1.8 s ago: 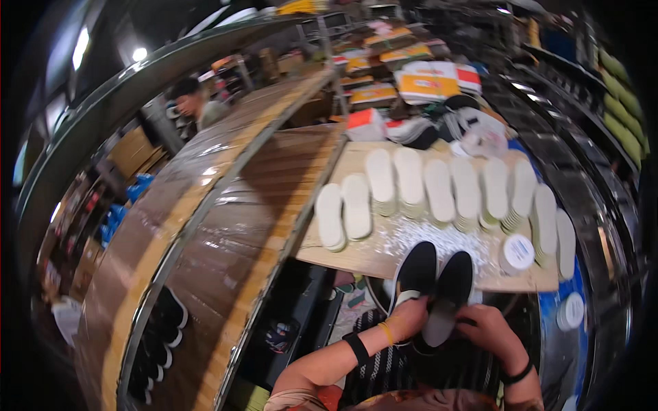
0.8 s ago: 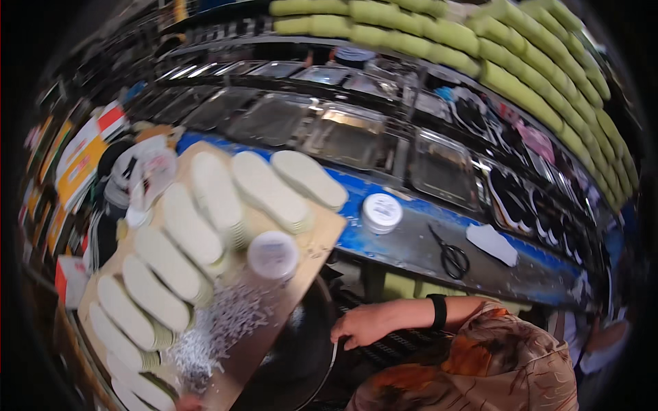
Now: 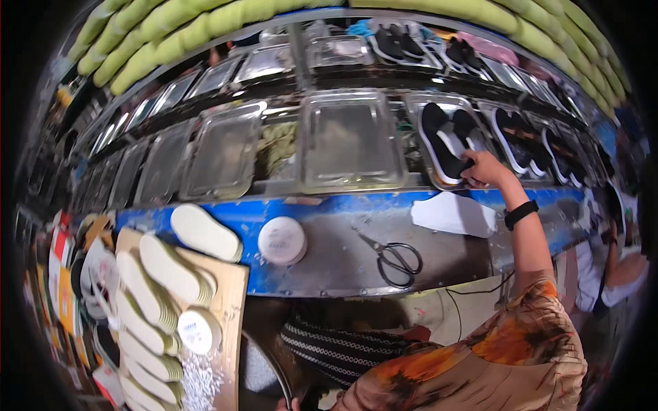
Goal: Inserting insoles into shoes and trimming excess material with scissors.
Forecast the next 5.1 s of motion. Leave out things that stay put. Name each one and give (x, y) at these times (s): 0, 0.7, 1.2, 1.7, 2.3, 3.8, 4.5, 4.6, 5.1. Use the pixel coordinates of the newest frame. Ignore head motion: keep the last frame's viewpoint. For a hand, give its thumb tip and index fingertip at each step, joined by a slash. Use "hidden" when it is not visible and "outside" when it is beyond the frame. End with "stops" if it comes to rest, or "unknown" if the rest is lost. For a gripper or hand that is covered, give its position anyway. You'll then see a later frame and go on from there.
pair of black shoes with orange soles: (452, 141) hidden outside outside outside outside hidden hidden hidden
black-handled scissors: (392, 258) (392, 258) (392, 258) (392, 237) outside outside outside outside outside
left hand: (296, 399)/(292, 404) outside outside outside outside outside outside outside unknown
right hand: (472, 171)/(468, 156) outside (300, 359)/(287, 344) (411, 245)/(408, 212) outside outside outside outside outside

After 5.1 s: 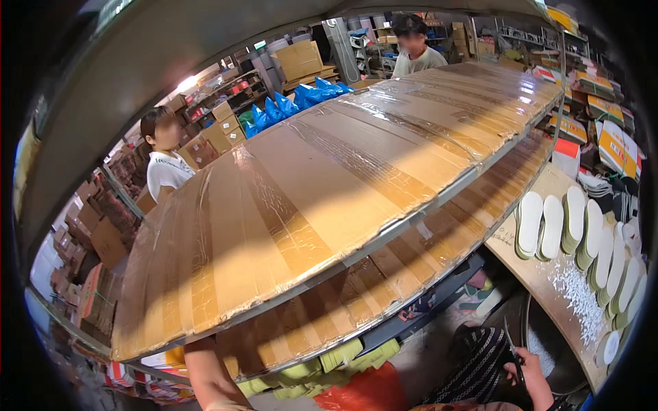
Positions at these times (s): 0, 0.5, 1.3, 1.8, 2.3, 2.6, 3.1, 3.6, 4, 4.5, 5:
pair of black slip-ons with tan trim: hidden hidden hidden hidden hidden (585, 349) (559, 342) (515, 327) (502, 339) (509, 358) (537, 327)
black-handled scissors: (515, 358) (535, 381) hidden hidden hidden hidden (581, 388) (574, 379) (584, 365) (586, 366) hidden
left hand: (221, 301)/(214, 292) (294, 326)/(294, 315) (527, 386)/(529, 372) (532, 387)/(531, 375) (556, 394)/(558, 387) (562, 341)/(557, 329) (544, 351)/(534, 345) (516, 325)/(518, 320) (493, 333)/(496, 327) (504, 339)/(507, 333) (528, 336)/(528, 329)
right hand: (508, 369)/(510, 356) (518, 377)/(519, 368) unknown

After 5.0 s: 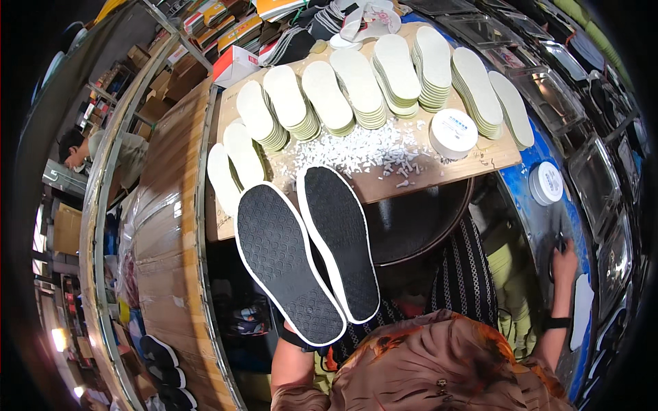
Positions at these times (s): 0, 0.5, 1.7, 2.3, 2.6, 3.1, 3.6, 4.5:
pair of black slip-ons with tan trim: (311, 253) (353, 222) (355, 220) (355, 220) (355, 220) (355, 220) (355, 221) (362, 217)
black-handled scissors: (560, 240) (558, 264) stops
white and green insole: hidden (247, 106) (241, 105) (220, 165) (274, 299) (329, 270) (333, 236) (338, 226)
white and green insole: hidden (278, 95) (269, 94) (436, 194) (430, 263) (369, 309) (378, 246) (375, 225)
left hand: (312, 271)/(313, 257) (346, 241)/(340, 232) (273, 130)/(265, 129) (166, 193)/(180, 189) (241, 318)/(245, 317) (335, 293)/(338, 272) (339, 256)/(340, 245) (343, 257)/(342, 234)
right hand: (555, 249)/(565, 238) (436, 244)/(440, 205) (298, 122)/(297, 122) (542, 155)/(531, 145) (495, 253)/(490, 243) (384, 356)/(361, 346) (393, 264)/(393, 261) (394, 255)/(391, 249)

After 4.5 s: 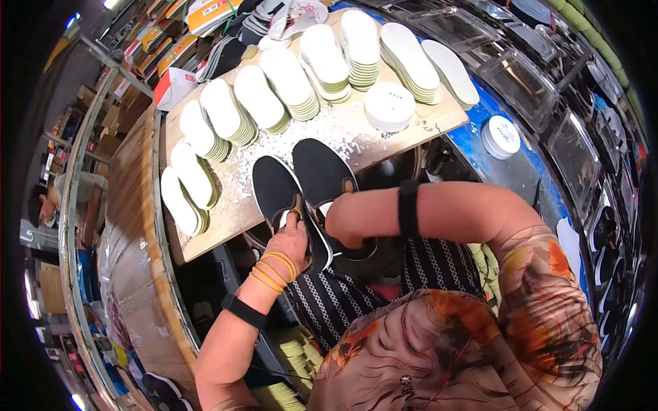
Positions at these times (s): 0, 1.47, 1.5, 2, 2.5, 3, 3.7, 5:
pair of black slip-ons with tan trim: (311, 206) hidden hidden hidden hidden (101, 188) (101, 188) hidden
pair of black slip-ons with tan trim: hidden (603, 186) (603, 186) (611, 214) (636, 175) (309, 221) (304, 214) (285, 273)
black-handled scissors: (536, 200) (536, 200) (536, 200) (536, 200) (536, 200) (536, 200) (533, 207) (322, 239)
left hand: (304, 250)/(298, 228) (159, 152)/(167, 152) (168, 156)/(176, 156) (360, 241)/(346, 235) (340, 220)/(334, 215) (283, 240)/(268, 232) (306, 226)/(299, 230) (297, 288)/(293, 271)
right hand: (354, 237)/(350, 232) (421, 208)/(417, 191) (432, 207)/(429, 190) (596, 244)/(608, 238) (605, 186)/(602, 197) (336, 284)/(334, 278) (536, 222)/(547, 209) (333, 262)/(329, 225)

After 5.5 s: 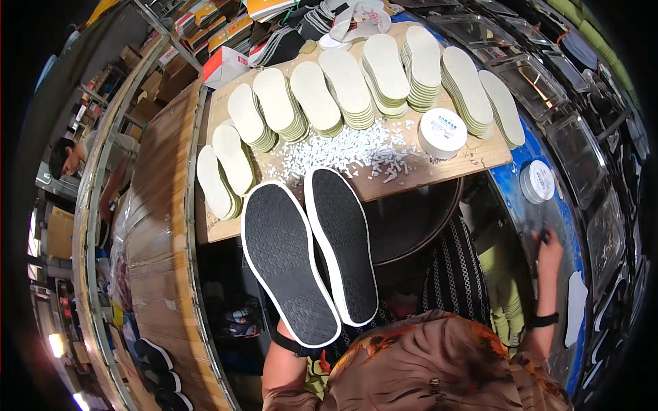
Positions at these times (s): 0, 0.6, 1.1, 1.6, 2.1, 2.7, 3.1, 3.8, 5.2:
pair of black slip-ons with tan trim: (313, 255) (341, 226) (339, 228) (339, 228) (339, 228) (339, 228) (343, 219) (342, 224) hidden
black-handled scissors: (544, 234) (548, 265) stops
white and green insole: (213, 182) (213, 182) (203, 174) (192, 181) (261, 298) (321, 259) (318, 229) (322, 245) hidden
white and green insole: (232, 159) (232, 159) (232, 159) (214, 149) (434, 244) (368, 254) (366, 229) (367, 240) hidden
left hand: (332, 261)/(330, 244) (337, 245)/(330, 232) (233, 201)/(221, 190) (197, 196)/(195, 188) (213, 309)/(224, 310) (327, 301)/(331, 276) (329, 261)/(326, 248) (377, 274)/(357, 270) outside/(153, 402)
right hand: (541, 236)/(547, 227) (424, 248)/(427, 206) (276, 184)/(268, 169) (239, 152)/(225, 148) (507, 202)/(494, 185) (388, 285)/(371, 273) (379, 271)/(378, 266) (425, 237)/(424, 226) (365, 298)/(361, 285)

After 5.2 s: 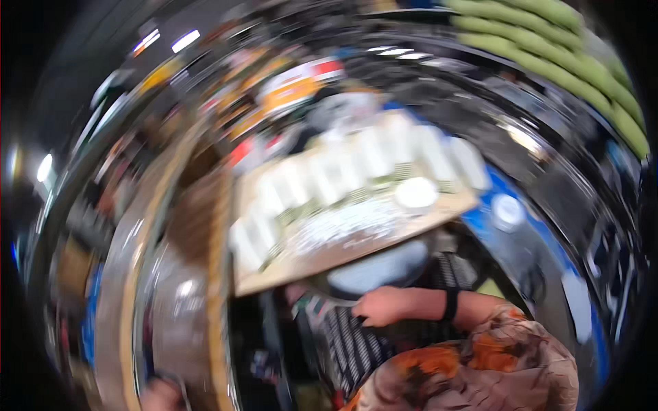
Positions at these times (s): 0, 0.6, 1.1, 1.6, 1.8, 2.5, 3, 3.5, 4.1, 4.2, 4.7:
pair of black slip-ons with tan trim: hidden (609, 257) (607, 241) (567, 216) (398, 244) (356, 258) (355, 255) (352, 256) (352, 253) (352, 252) (358, 253)
black-handled scissors: (533, 279) (533, 279) (533, 279) (533, 279) (533, 279) (537, 270) (531, 258) (389, 259) (387, 256) (383, 261) (431, 251)
left hand: (187, 407)/(174, 388) (384, 285)/(379, 291) (382, 284)/(377, 289) (407, 282)/(408, 271) (378, 270)/(358, 257) (355, 263)/(354, 256) (351, 262)/(350, 258) (352, 262)/(351, 260) (352, 262)/(351, 260) (352, 262)/(351, 260) (295, 308)/(292, 318)
right hand: (374, 321)/(370, 313) (618, 284)/(623, 279) (594, 255)/(603, 240) (550, 258)/(556, 260) (423, 306)/(426, 302) (537, 279)/(543, 273) (532, 271)/(535, 250) (400, 266)/(400, 274) (394, 266)/(397, 273) (387, 270)/(393, 277) (437, 261)/(424, 269)

